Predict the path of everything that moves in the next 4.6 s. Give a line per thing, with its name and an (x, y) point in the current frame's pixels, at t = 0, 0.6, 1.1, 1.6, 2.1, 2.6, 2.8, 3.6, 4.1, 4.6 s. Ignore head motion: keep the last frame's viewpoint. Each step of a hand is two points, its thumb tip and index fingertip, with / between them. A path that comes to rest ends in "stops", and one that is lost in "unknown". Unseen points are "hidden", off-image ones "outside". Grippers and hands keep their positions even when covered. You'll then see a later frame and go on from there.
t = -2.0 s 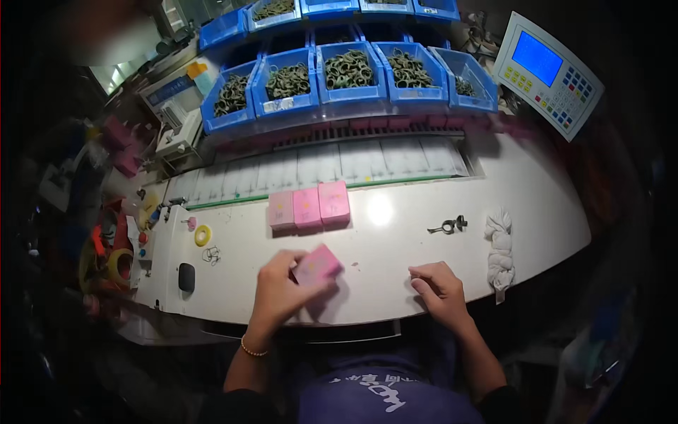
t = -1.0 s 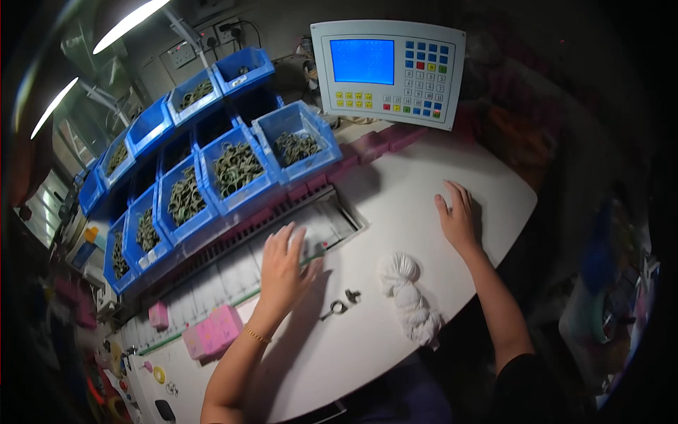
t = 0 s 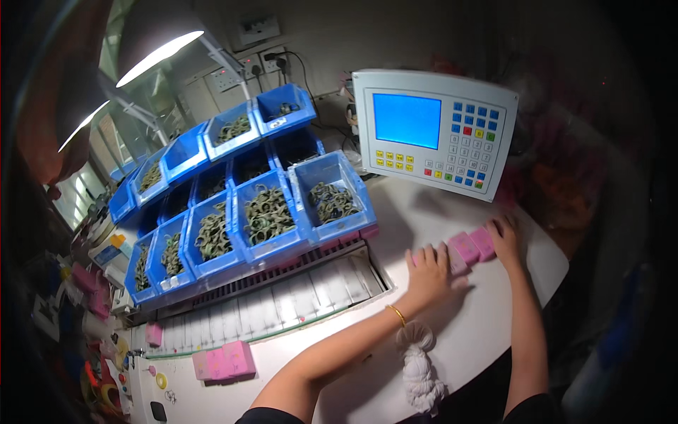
pair of pink mold blocks: (450, 261) (449, 323) stops
row of pink mold blocks: (478, 244) (504, 265) stops
dark green wax ring: (348, 360) (348, 360) (333, 372) outside outside outside outside (339, 368) (347, 365) (347, 365)
knotted white cloth pouch: (421, 371) (417, 353) (421, 364) stops
left hand: (466, 283)/(440, 243) outside outside outside/(289, 415) outside outside/(283, 422) outside/(287, 413) (352, 374)/(345, 361) (347, 380)/(349, 370) (346, 380)/(348, 373)
right hand: (490, 225)/(493, 220) (414, 366)/(414, 350) (348, 377)/(346, 371) outside/(300, 423) outside outside outside (311, 178)/(317, 174) (302, 140)/(317, 148) (309, 135)/(324, 140)

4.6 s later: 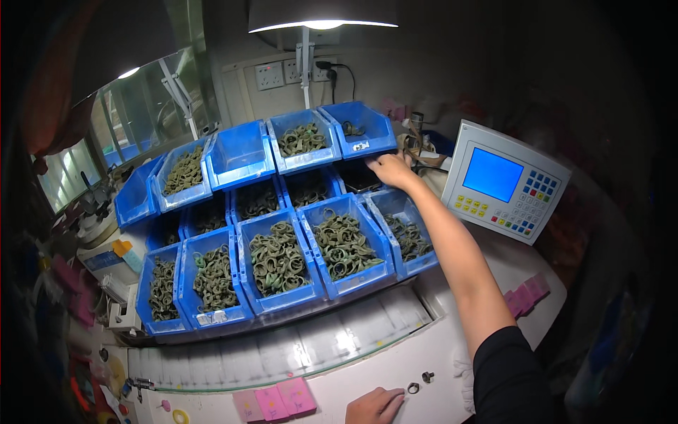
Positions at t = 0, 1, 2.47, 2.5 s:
left hand: (402, 401)/(400, 395) (396, 405)/(398, 399) outside/(391, 414) outside
right hand: (365, 161)/(373, 166) (369, 177)/(374, 169) (409, 415)/(418, 388) (409, 415)/(421, 387)

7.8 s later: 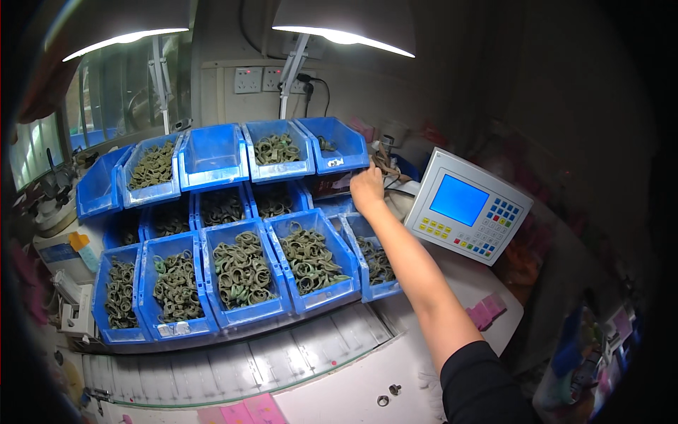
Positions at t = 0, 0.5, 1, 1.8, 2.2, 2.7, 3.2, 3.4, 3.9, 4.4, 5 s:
dark green wax ring: (382, 401) (382, 401) (382, 401) (382, 401) (382, 401) (370, 402) (364, 422) outside outside (143, 331) hidden
dark green wax ring: (395, 389) (395, 389) (395, 389) (395, 389) (395, 389) (374, 402) (369, 421) outside outside (152, 332) hidden
right hand: (357, 182)/(360, 182) (350, 192)/(348, 189) (366, 200)/(362, 182) (383, 240)/(381, 216) (414, 331)/(413, 302) (362, 406)/(363, 383) (367, 398)/(366, 385) (378, 403)/(378, 391) outside (339, 421)/(332, 415) outside

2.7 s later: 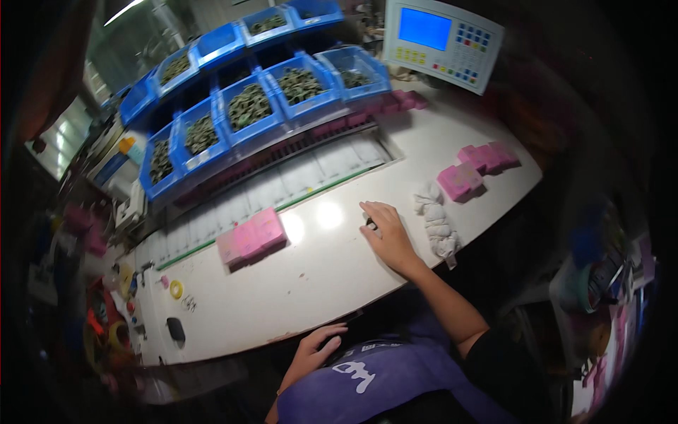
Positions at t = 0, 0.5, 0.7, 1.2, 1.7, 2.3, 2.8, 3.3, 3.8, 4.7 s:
dark green wax ring: (370, 223) (360, 241) (356, 248) (343, 270) (181, 176) hidden hidden hidden hidden hidden
dark green wax ring: (375, 226) (367, 242) (363, 250) (353, 269) (188, 174) hidden hidden hidden hidden hidden
pink rubber mold block: (269, 229) (269, 229) (269, 229) (269, 229) (269, 229) (269, 229) (269, 229) (313, 245) (316, 262) (319, 262)
left hand: (344, 342)/(346, 328) (355, 344)/(352, 331) (341, 331)/(349, 326) (325, 269)/(345, 263) (157, 177)/(174, 163) (126, 146)/(150, 133) (266, 204)/(250, 190) (327, 251)/(308, 229) (326, 269)/(312, 257) (329, 269)/(314, 257)
right hand: (365, 231)/(366, 205) (370, 223)/(368, 207) (380, 229)/(379, 213) (352, 271)/(344, 251) (340, 243)/(335, 237) (340, 252)/(335, 247) (338, 243)/(332, 238) (332, 233)/(327, 225) (318, 274)/(315, 242) (330, 261)/(328, 238)

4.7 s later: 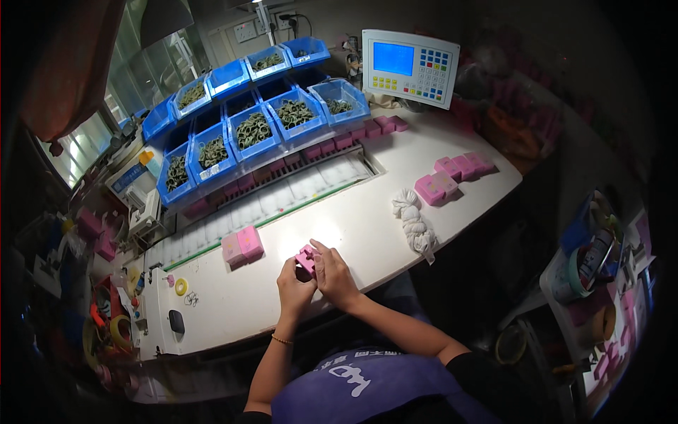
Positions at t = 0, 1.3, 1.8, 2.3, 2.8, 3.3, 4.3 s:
pink rubber mold block: (307, 261) (309, 264) (307, 268) (305, 271) (309, 274) (307, 272) (311, 281)
pink and yellow mold core: hidden (309, 260) (316, 261) (327, 233) (309, 229) stops
small pink and yellow plug: hidden hidden hidden (332, 222) (318, 222) stops
dark green wax ring with stem: hidden hidden (320, 257) (331, 229) (316, 229) stops
left hand: (318, 271)/(304, 261) (314, 269)/(302, 256) (310, 275)/(304, 257) (300, 272)/(289, 274) (302, 269)/(294, 277) (300, 268)/(293, 278) (323, 291)/(297, 256)
right hand: (316, 259)/(314, 239) (314, 235)/(307, 237) (325, 276)/(311, 251) (332, 242)/(335, 215) (324, 276)/(304, 260) (312, 265)/(302, 260) (309, 244)/(296, 236)

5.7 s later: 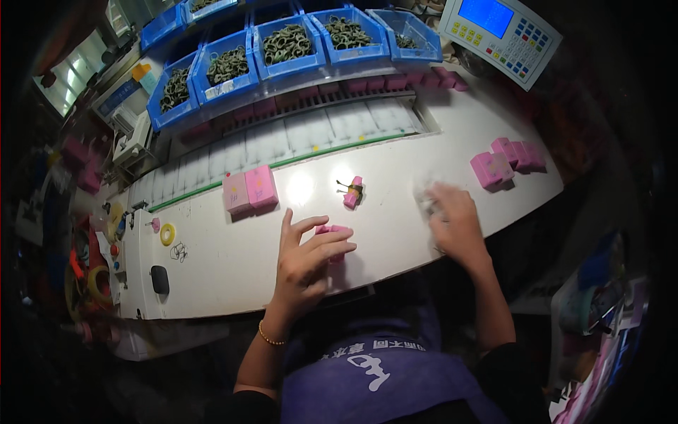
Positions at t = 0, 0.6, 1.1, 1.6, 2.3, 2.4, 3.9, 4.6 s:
knotted white cloth pouch: (435, 212) (454, 211) (454, 211) (454, 211) (454, 211) (454, 211) (387, 252) (439, 213)
pink rubber mold block: (334, 243) (300, 225) stops
pink and yellow mold core: (353, 194) (353, 233) (352, 265) (352, 261) (354, 265) stops
small pink and yellow plug: (357, 180) (358, 219) (359, 240) (402, 215) (403, 225) (395, 235) (351, 253) (354, 252)
dark green wax ring with stem: (355, 190) (355, 226) (352, 258) (349, 252) (363, 218) stops
left hand: (332, 264)/(351, 240) (340, 260)/(329, 245) (342, 254)/(358, 279) (342, 253)/(354, 268) (355, 272)/(353, 260) (356, 272)/(354, 259) (366, 276)/(350, 246) (365, 287)/(353, 238)
right hand: (438, 215)/(436, 186) (354, 246)/(356, 204) (361, 234)/(354, 236) (358, 263)/(346, 240) (398, 233)/(397, 222) (395, 239)/(394, 228) (403, 277)/(381, 256) (428, 239)/(430, 201)

